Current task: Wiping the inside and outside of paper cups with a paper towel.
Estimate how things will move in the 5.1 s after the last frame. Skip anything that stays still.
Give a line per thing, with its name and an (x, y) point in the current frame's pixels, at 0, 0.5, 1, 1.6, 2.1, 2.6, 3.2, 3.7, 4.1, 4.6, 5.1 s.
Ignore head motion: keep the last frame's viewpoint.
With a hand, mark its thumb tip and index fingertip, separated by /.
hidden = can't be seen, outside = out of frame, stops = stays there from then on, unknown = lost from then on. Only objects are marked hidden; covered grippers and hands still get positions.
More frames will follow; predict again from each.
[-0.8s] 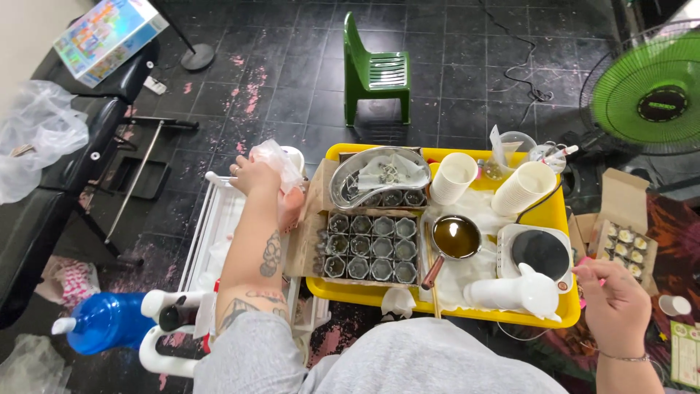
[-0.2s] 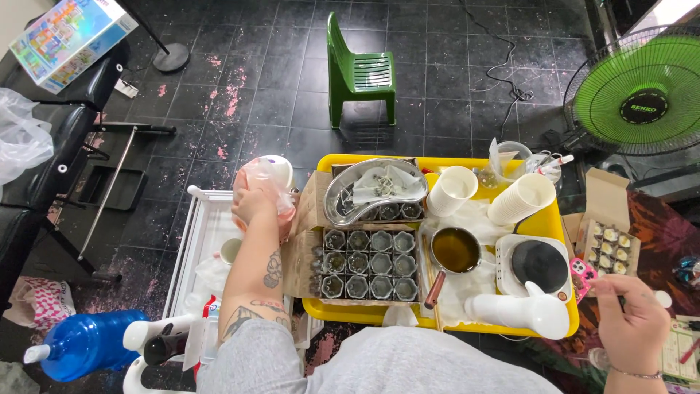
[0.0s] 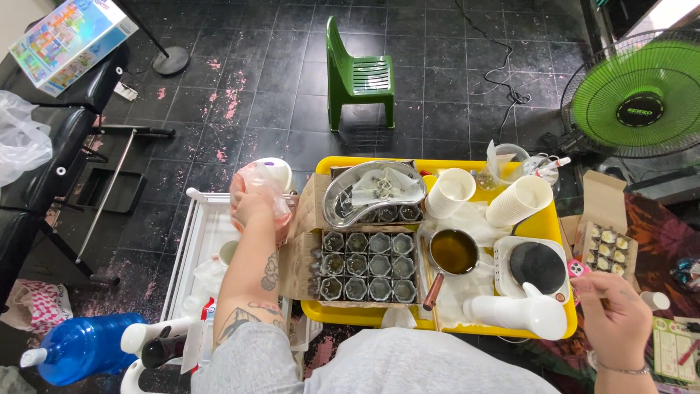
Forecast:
white paper towel: hidden hidden (261, 180) (258, 176) (260, 176) (254, 177) (431, 222) (580, 246) outside (651, 325) (586, 270)
white paper towel: hidden hidden hidden hidden hidden hidden hidden hidden (620, 298) (565, 310) (526, 355)
left hand: (262, 198)/(254, 195) (264, 197)/(255, 187) (242, 184)/(238, 181) (249, 182)/(234, 167) (245, 183)/(231, 172) (237, 179)/(227, 169) (383, 211)/(384, 201) (564, 254)/(584, 247) (581, 256)/(586, 250) (571, 257)/(579, 254) (573, 315)/(600, 273)
right hand: (583, 281)/(579, 285) (563, 276)/(558, 279) (572, 275)/(563, 280) (572, 278)/(564, 281) (574, 283)/(566, 284) (572, 259)/(562, 259) (599, 258)/(561, 241) (592, 246)/(556, 239) outside/(653, 246) (656, 299)/(650, 286) (592, 253)/(611, 248)

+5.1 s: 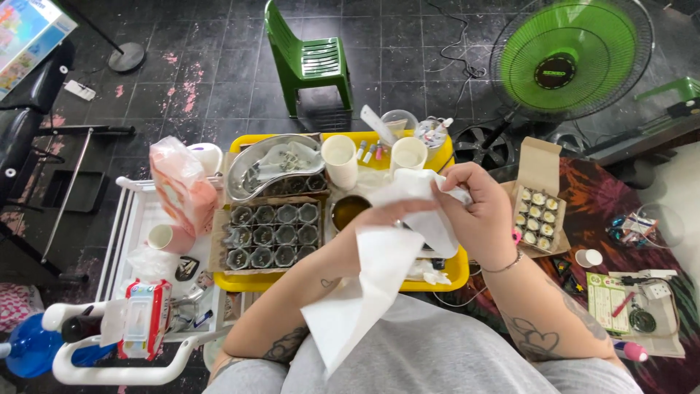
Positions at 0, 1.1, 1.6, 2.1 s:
white paper towel: (430, 208) (305, 259) (314, 258) (316, 253)
white paper towel: (366, 282) (200, 143) (217, 140) (211, 148)
left hand: (408, 246)/(432, 207) (193, 156)/(190, 147) (219, 161)/(219, 147) (207, 178)/(205, 170)
right hand: (436, 193)/(447, 186) (318, 260)/(320, 257) (327, 257)/(328, 254) (328, 254)/(329, 251)

